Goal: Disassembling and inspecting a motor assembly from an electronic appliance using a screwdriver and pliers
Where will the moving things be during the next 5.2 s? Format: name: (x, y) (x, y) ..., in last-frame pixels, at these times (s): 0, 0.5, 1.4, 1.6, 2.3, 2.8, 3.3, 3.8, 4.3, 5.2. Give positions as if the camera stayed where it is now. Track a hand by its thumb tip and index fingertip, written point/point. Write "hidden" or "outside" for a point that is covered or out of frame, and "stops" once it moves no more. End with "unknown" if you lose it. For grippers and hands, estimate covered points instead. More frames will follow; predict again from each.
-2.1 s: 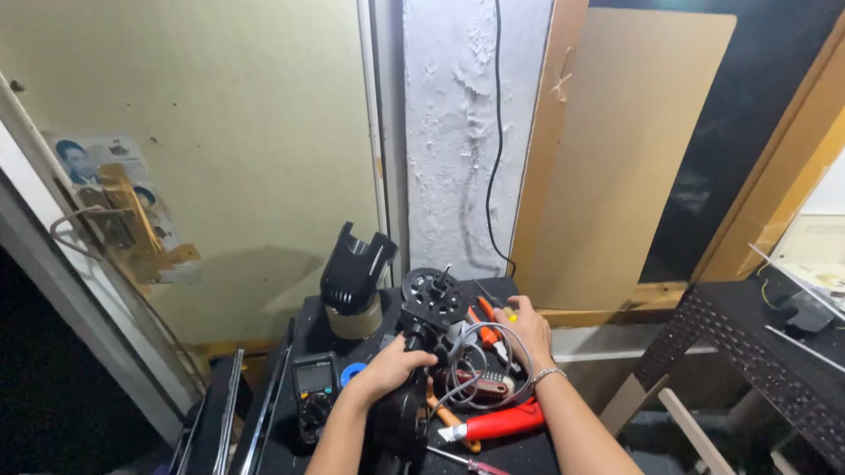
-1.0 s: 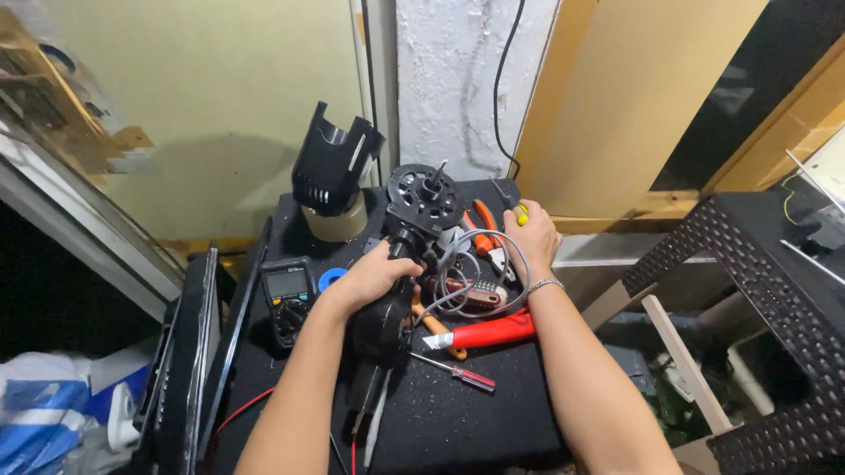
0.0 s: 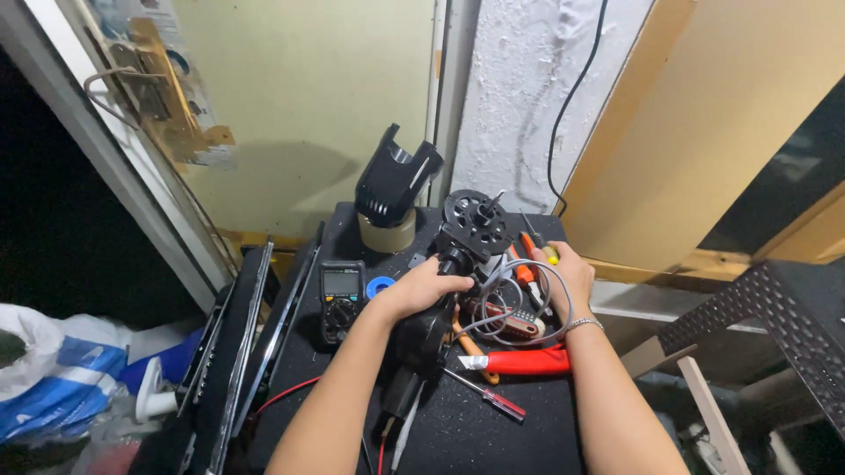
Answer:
left hand: (471, 279)/(457, 275) (473, 277)/(460, 276) (471, 284)/(462, 279) (477, 288)/(467, 286) (484, 289)/(462, 293) stops

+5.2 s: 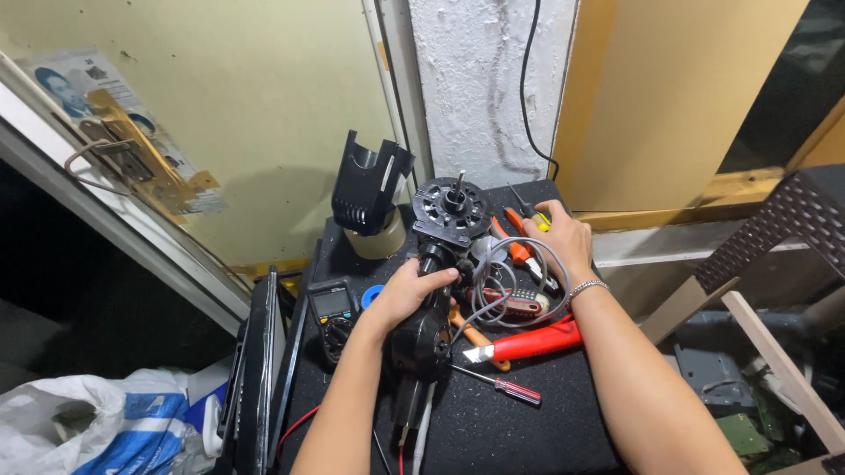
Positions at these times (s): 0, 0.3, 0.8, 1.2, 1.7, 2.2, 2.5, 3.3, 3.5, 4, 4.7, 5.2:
yellow and black screwdriver: (536, 218) (536, 219) (535, 219) (535, 219) (535, 218) (539, 207) (538, 200) (526, 213) (527, 213) (528, 213) (540, 216) (531, 221)
right hand: (523, 222)/(538, 211) (522, 223)/(538, 212) (523, 221)/(536, 211) (521, 222)/(536, 212) (521, 222)/(536, 212) (535, 210)/(539, 197) (536, 212)/(542, 188) (522, 218)/(532, 207) (524, 219)/(534, 208) (524, 219)/(534, 208) (533, 217)/(548, 217) (539, 197)/(555, 224)

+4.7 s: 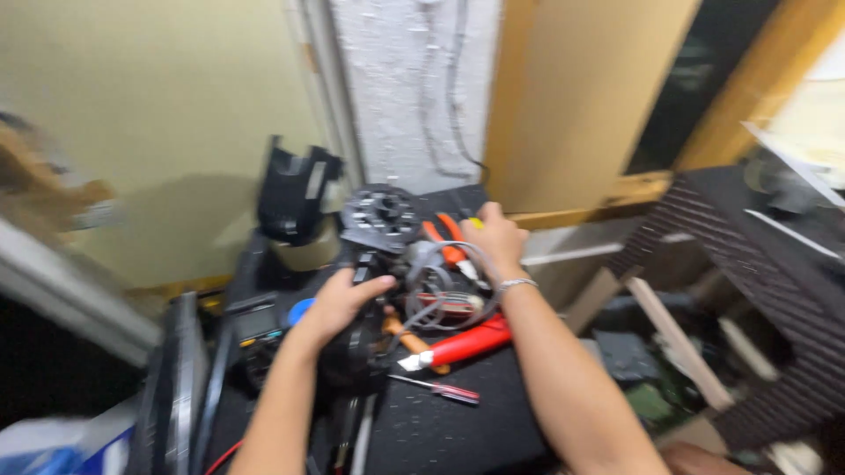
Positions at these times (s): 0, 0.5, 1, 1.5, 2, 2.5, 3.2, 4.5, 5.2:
yellow and black screwdriver: (473, 220) (464, 226) (469, 231) (469, 231) (469, 231) (469, 231) (469, 231) (468, 232) (481, 143)
left hand: (396, 282)/(390, 281) (417, 280)/(392, 297) (392, 277)/(388, 274) (390, 276)/(386, 272) (390, 278)/(386, 281) (391, 277)/(386, 278) (390, 277)/(386, 278) (405, 279)/(384, 285) (401, 277)/(383, 278)
right hand: (467, 222)/(480, 220) (471, 202)/(487, 228) (524, 59)/(509, 127) (571, 55)/(519, 137) (633, 48)/(557, 135) (630, 46)/(563, 139) (624, 51)/(558, 140) (470, 234)/(478, 237) (508, 120)/(519, 119)

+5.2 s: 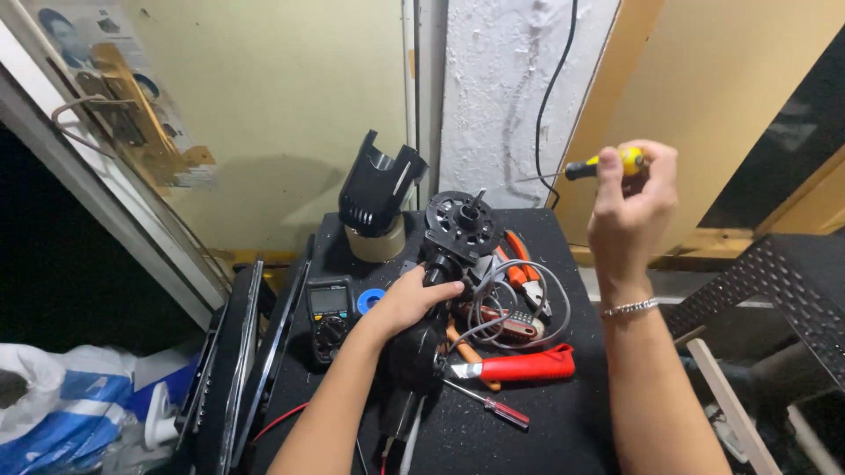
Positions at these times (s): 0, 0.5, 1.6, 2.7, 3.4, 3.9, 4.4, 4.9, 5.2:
yellow and black screwdriver: (597, 166) (514, 159) (476, 171) (488, 172) (474, 170) (478, 182) (476, 166) (474, 151) (486, 153)
left hand: (471, 284)/(447, 282) (474, 286)/(448, 288) (458, 291)/(446, 284) stops
right hand: (614, 149)/(625, 150) (508, 132)/(510, 127) (469, 127)/(491, 137) (479, 138)/(499, 148) (469, 155)/(473, 141) (468, 157)/(513, 155) (471, 171)/(482, 180) (469, 184)/(463, 190) (485, 194)/(491, 200)

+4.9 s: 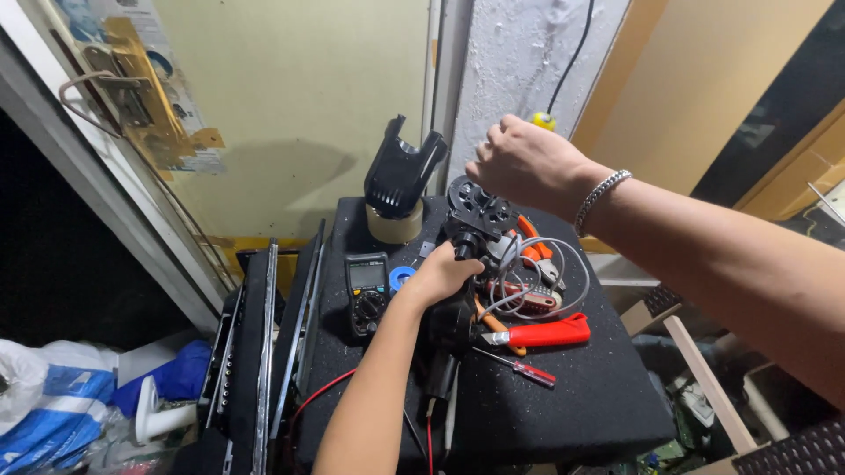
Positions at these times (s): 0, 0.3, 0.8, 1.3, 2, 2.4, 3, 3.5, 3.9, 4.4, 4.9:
yellow and black screwdriver: (535, 128) (537, 132) (534, 135) (539, 140) (540, 142) (549, 146) (554, 157) (567, 178) (577, 204) (589, 221) (590, 224)
right hand: (506, 163)/(498, 169) (517, 174)/(521, 180) (503, 176)/(506, 181) (500, 180)/(504, 188) (488, 192)/(496, 204) (488, 202)/(494, 213) (488, 204)/(497, 215) (484, 197)/(491, 206) stops

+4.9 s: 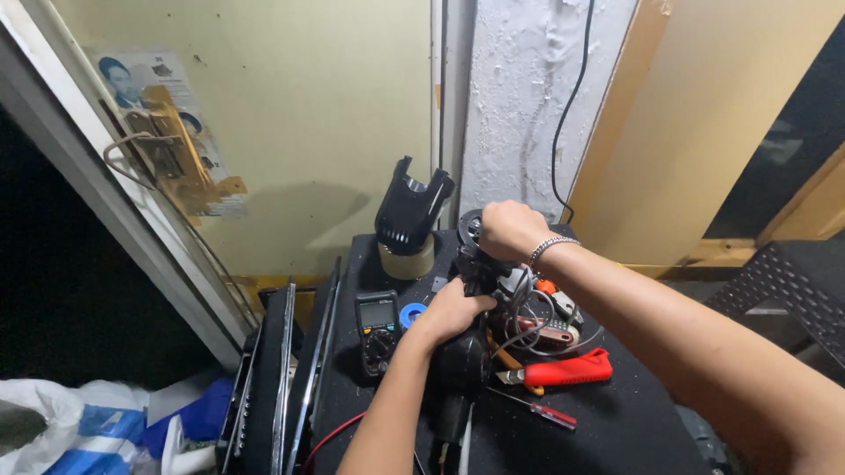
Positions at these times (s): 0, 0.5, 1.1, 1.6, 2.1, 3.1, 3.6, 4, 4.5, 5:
yellow and black screwdriver: (600, 254) (602, 257) (601, 257) hidden hidden hidden (555, 248) stops
left hand: (507, 301)/(488, 293) (508, 302)/(489, 294) (503, 303)/(485, 294) (504, 301)/(486, 294) (505, 303)/(487, 296) (499, 300)/(478, 300) (501, 301)/(470, 307) (502, 300)/(472, 304) stops
right hand: (489, 235)/(498, 236) (491, 236)/(498, 238) (491, 235)/(498, 241) (495, 238)/(501, 241) (497, 239)/(502, 240) (505, 195)/(511, 218) (546, 242)/(538, 255) (547, 246)/(549, 250) stops

